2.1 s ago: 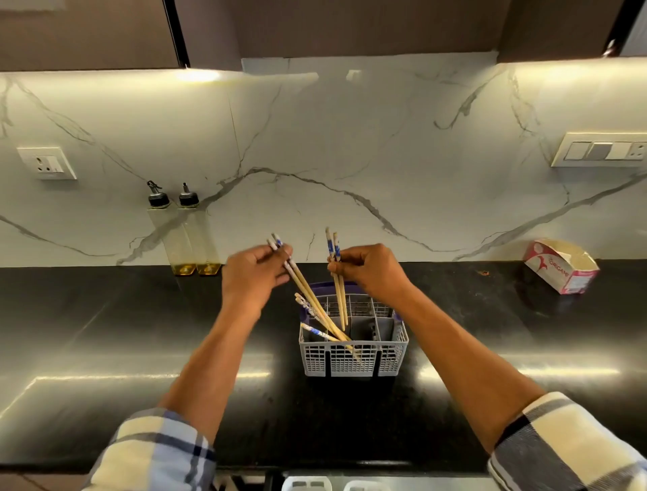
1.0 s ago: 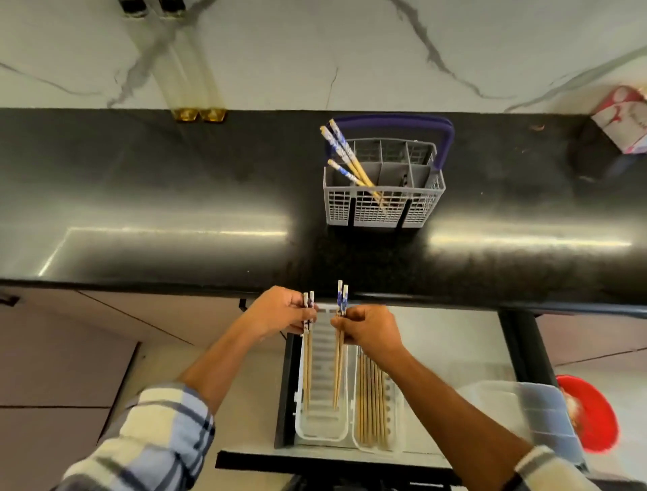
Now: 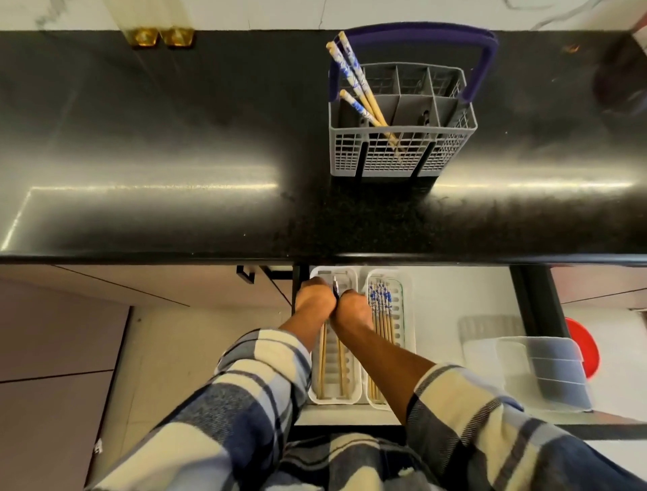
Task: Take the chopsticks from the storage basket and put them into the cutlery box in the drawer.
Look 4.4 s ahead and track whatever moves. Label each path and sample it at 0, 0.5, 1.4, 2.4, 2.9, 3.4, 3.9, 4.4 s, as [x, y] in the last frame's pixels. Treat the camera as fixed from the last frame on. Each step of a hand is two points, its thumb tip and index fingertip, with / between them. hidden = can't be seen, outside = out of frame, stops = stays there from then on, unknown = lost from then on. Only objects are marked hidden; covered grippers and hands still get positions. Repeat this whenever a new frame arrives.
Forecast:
pair of wooden chopsticks with blue-white tops: [322, 349] [324, 345] [328, 335] [320, 334] [319, 333] [321, 338] [332, 331] [332, 331]
pair of wooden chopsticks with blue-white tops: [341, 346] [334, 362] [334, 350] hidden hidden hidden [350, 341] [351, 336]
left hand: [323, 295]/[320, 301] [336, 291]/[328, 295] [336, 303]/[329, 321] [330, 342]/[337, 353] [338, 374]/[341, 340] [335, 391]/[328, 379] [340, 394]/[330, 385] [346, 393]/[341, 379]
right hand: [342, 307]/[341, 305] [335, 310]/[328, 315] [331, 320]/[329, 321] unknown

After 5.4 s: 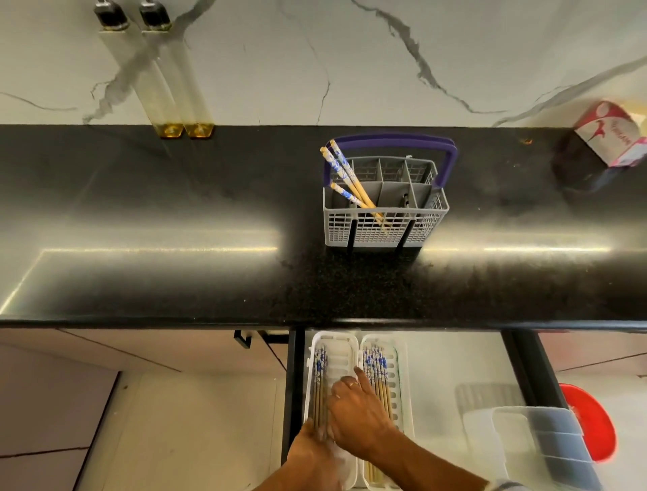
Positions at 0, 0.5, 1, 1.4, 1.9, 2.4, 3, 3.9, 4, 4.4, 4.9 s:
pair of wooden chopsticks with blue-white tops: [357, 201] [357, 201] [356, 191] [355, 195] [341, 171] [283, 90] [329, 396] [332, 411] stops
pair of wooden chopsticks with blue-white tops: hidden hidden [354, 182] [362, 184] [367, 156] [429, 69] [352, 382] [343, 405] [344, 405] [344, 404] [346, 410]
left hand: [323, 437]/[324, 409] [336, 232]/[331, 219] [350, 164]/[352, 178] [340, 155]/[348, 173] [327, 128]/[326, 138] [257, 12]/outside [338, 359]/[333, 358] [331, 371]/[337, 363] [332, 372]/[339, 364] [333, 364]/[344, 359] [333, 378]/[342, 368]
right hand: [324, 409]/[323, 391] [368, 162]/[367, 155] [355, 173]/[350, 173] [355, 169]/[349, 172] [357, 135]/[354, 133] [441, 52]/[432, 50] [348, 357]/[345, 361] [346, 379]/[346, 386] [345, 379]/[346, 385] [348, 369]/[346, 375] [347, 378]/[345, 381]

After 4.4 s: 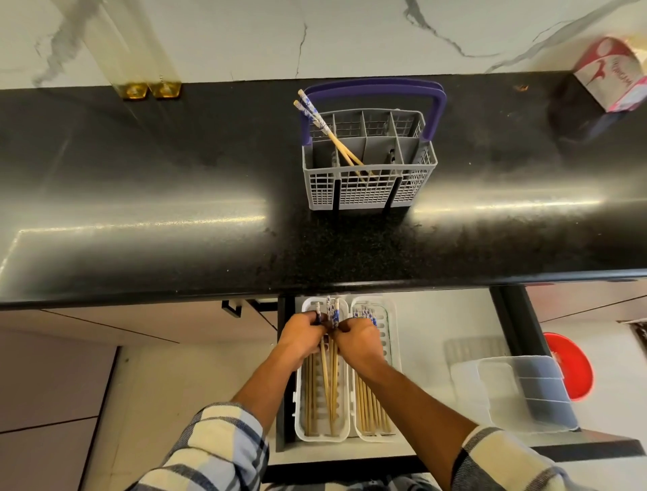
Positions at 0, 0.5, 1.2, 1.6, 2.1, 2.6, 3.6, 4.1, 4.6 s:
pair of wooden chopsticks with blue-white tops: [325, 370] [327, 374] [323, 380] [318, 382] [325, 382] [325, 384] [324, 374] stops
pair of wooden chopsticks with blue-white tops: [335, 364] [337, 370] [335, 375] [335, 379] [338, 375] [337, 377] [333, 370] stops
left hand: [323, 328]/[333, 322] [324, 341]/[332, 331] [327, 341]/[325, 338] [323, 347]/[322, 350] [329, 353]/[330, 350] [329, 358]/[332, 356] [329, 400]/[327, 393] [331, 401]/[327, 397] [333, 390]/[328, 391]
right hand: [338, 331]/[336, 338] [337, 340]/[335, 343] [338, 337]/[343, 335] [336, 332]/[341, 336] [342, 336]/[346, 335] [342, 346]/[345, 346] [339, 352]/[339, 354] [341, 358]/[343, 361] [341, 361]/[342, 364]

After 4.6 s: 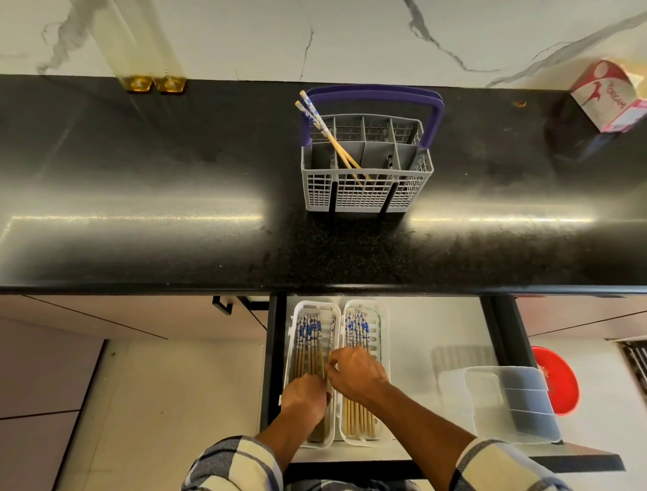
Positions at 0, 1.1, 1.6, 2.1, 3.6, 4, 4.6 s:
single wooden chopstick with blue-white top: [332, 140] [332, 140] [332, 140] [332, 140] [290, 247] [329, 360] [324, 378]
single wooden chopstick with blue-white top: [331, 136] [331, 136] [331, 136] [331, 136] [441, 210] [390, 330] [382, 374]
left hand: [320, 393]/[315, 393] [318, 406]/[314, 406] [329, 386]/[317, 380] [318, 252]/[313, 268] [303, 216]/[307, 202] [328, 330]/[326, 330] [326, 346]/[323, 340]
right hand: [330, 363]/[330, 366] [332, 359]/[331, 358] [329, 356]/[326, 356] [340, 161]/[336, 160] [418, 227]/[433, 217] [376, 330]/[384, 328] [372, 357]/[379, 356]

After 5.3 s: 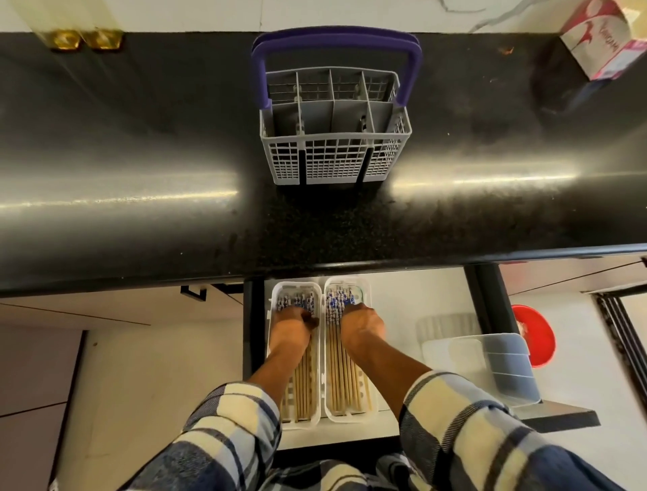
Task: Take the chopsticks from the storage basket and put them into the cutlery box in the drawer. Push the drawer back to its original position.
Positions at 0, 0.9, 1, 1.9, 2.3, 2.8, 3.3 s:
kitchen drawer with black frame: [385, 354] [385, 354] [385, 354] [389, 348] [382, 305] [362, 280] [361, 278]
left hand: [313, 320]/[310, 322] [313, 321]/[306, 299] [316, 322]/[306, 299] [303, 434]/[284, 382] [293, 357]/[264, 300] [281, 282]/[252, 234] [264, 282]/[254, 232]
right hand: [352, 328]/[355, 322] [338, 325]/[342, 323] [341, 335]/[344, 326] [470, 407]/[469, 373] [452, 342]/[459, 310] [432, 272]/[445, 235] [437, 270]/[446, 229]

